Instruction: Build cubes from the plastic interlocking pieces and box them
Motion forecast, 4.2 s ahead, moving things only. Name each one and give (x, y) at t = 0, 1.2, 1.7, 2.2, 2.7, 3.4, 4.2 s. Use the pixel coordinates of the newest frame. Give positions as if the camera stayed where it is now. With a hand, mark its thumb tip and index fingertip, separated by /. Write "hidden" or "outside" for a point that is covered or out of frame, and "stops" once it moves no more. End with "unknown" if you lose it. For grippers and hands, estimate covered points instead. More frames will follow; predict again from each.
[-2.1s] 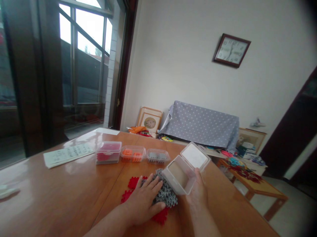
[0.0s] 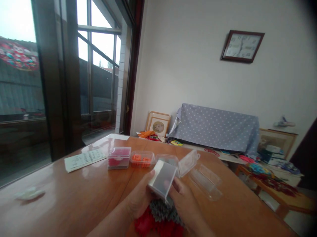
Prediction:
white translucent hinged box: (165, 178) (165, 182) (165, 186) (164, 182) (167, 181) (176, 188) (175, 188)
left hand: (153, 171)/(165, 173) (152, 172)/(165, 178) (154, 173)/(164, 183) (149, 168)/(163, 177) (150, 169)/(168, 178) (153, 170)/(167, 179) (159, 181)/(158, 175)
right hand: (166, 183)/(161, 173) (166, 193)/(160, 183) (166, 193)/(158, 181) (168, 193)/(161, 182) (190, 179)/(181, 175) (196, 179)/(187, 173) (195, 179)/(185, 174)

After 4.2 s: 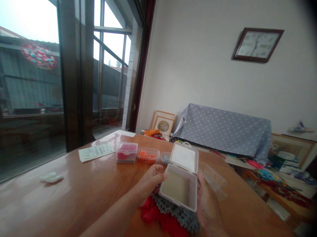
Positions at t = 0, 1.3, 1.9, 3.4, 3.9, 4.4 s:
white translucent hinged box: (180, 183) (166, 176) (176, 170) (209, 169) (223, 193) (210, 166)
left hand: (165, 174)/(165, 170) (153, 167)/(153, 171) (161, 166)/(162, 172) (158, 168)/(156, 174) stops
right hand: (201, 175)/(190, 170) (179, 189)/(180, 172) (181, 185)/(180, 188) (219, 179)/(216, 185) (245, 209)/(241, 217) (223, 172)/(218, 180)

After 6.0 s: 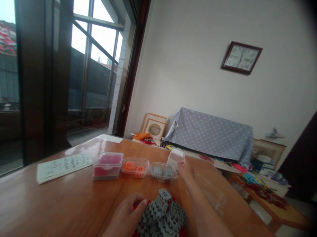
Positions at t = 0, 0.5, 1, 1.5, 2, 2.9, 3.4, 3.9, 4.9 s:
clear oval plastic tub: (135, 169) (135, 169) (135, 169) (135, 169) (128, 179) (159, 211) (162, 213) (161, 215) (161, 215)
clear oval tub lid: (135, 163) (135, 163) (135, 163) (135, 163) (129, 173) (161, 202) (164, 203) stops
bunch of orange interlocking pieces: (134, 169) (134, 169) (134, 169) (134, 169) (127, 178) (156, 212) (157, 212) (158, 214) (159, 217)
left hand: (147, 200)/(147, 206) (147, 205)/(146, 209) (143, 201)/(143, 205) (141, 199)/(140, 199) unknown
right hand: (179, 162)/(179, 164) (174, 168)/(177, 167) (137, 183)/(141, 159) (133, 183)/(136, 158) (131, 193)/(133, 164) outside/(163, 194) outside/(170, 208) (177, 235)/(171, 219) (191, 223)/(181, 222)

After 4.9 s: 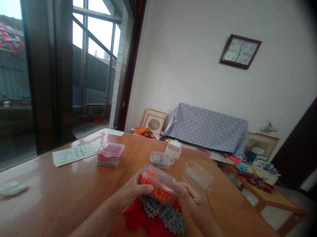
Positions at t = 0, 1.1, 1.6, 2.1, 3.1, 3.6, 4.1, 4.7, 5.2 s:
clear oval plastic tub: (158, 186) (156, 183) (157, 184) (157, 183) (148, 179) (157, 185) (156, 183) (155, 180) (150, 174)
clear oval tub lid: (159, 178) (158, 174) (159, 175) (159, 173) (180, 172) (183, 173) (184, 173) (183, 172) (177, 176)
bunch of orange interlocking pieces: (157, 187) (155, 185) (157, 185) (157, 184) (147, 182) (154, 186) (159, 184) stops
left hand: (153, 189)/(157, 175) (152, 182)/(156, 172) (152, 183)/(156, 173) (153, 185)/(157, 172) (143, 168)/(147, 167) (159, 163)/(158, 174) unknown
right hand: (180, 188)/(172, 189) (181, 190)/(176, 185) (182, 184)/(176, 182) (186, 183)/(180, 181) (200, 178)/(197, 179) (201, 178)/(198, 179) (203, 178)/(200, 179) (201, 178)/(199, 179) (195, 178)/(194, 180)

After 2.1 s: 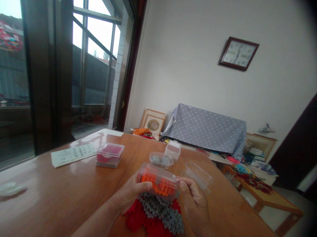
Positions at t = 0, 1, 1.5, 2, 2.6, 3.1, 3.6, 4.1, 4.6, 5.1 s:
clear oval plastic tub: (158, 184) (149, 181) (160, 187) (159, 185) (157, 182) (152, 175) (154, 180) (157, 181) (163, 185) (158, 186)
clear oval tub lid: (159, 174) (180, 173) (185, 174) (186, 174) (184, 173) (178, 176) (162, 184) (162, 188) (164, 190) (158, 192)
bunch of orange interlocking pieces: (157, 185) (146, 182) (154, 187) (159, 185) stops
left hand: (154, 185)/(157, 172) (143, 168)/(147, 168) (159, 164)/(158, 174) unknown
right hand: (185, 183)/(180, 182) (199, 179)/(196, 180) (200, 178)/(198, 180) (203, 179)/(200, 180) (201, 178)/(198, 179) (195, 179)/(194, 181) (182, 181)/(182, 182) (184, 178)/(174, 177) (185, 176)/(174, 172) (182, 179)/(176, 173)

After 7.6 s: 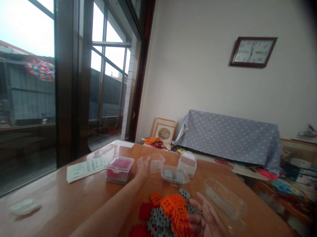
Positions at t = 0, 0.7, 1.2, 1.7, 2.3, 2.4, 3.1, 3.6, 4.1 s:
clear oval plastic tub: (175, 176) (178, 176) (179, 172) (190, 203) (178, 209) (177, 210) (176, 215) (175, 208) (163, 201)
clear oval tub lid: (175, 171) (178, 171) (179, 167) (190, 194) (178, 198) (177, 198) (177, 202) (208, 180) (203, 188)
bunch of grey interlocking pieces: (174, 175) (178, 176) (178, 172) (190, 203) (178, 208) (178, 209) (179, 215) (180, 207) (165, 211)
left hand: (152, 159)/(147, 157) (172, 183)/(173, 181) (173, 178)/(173, 178) (177, 206)/(179, 203) (170, 216)/(164, 178) (168, 213)/(163, 178) (171, 220)/(161, 175) (170, 212)/(161, 176) (162, 188)/(162, 172)

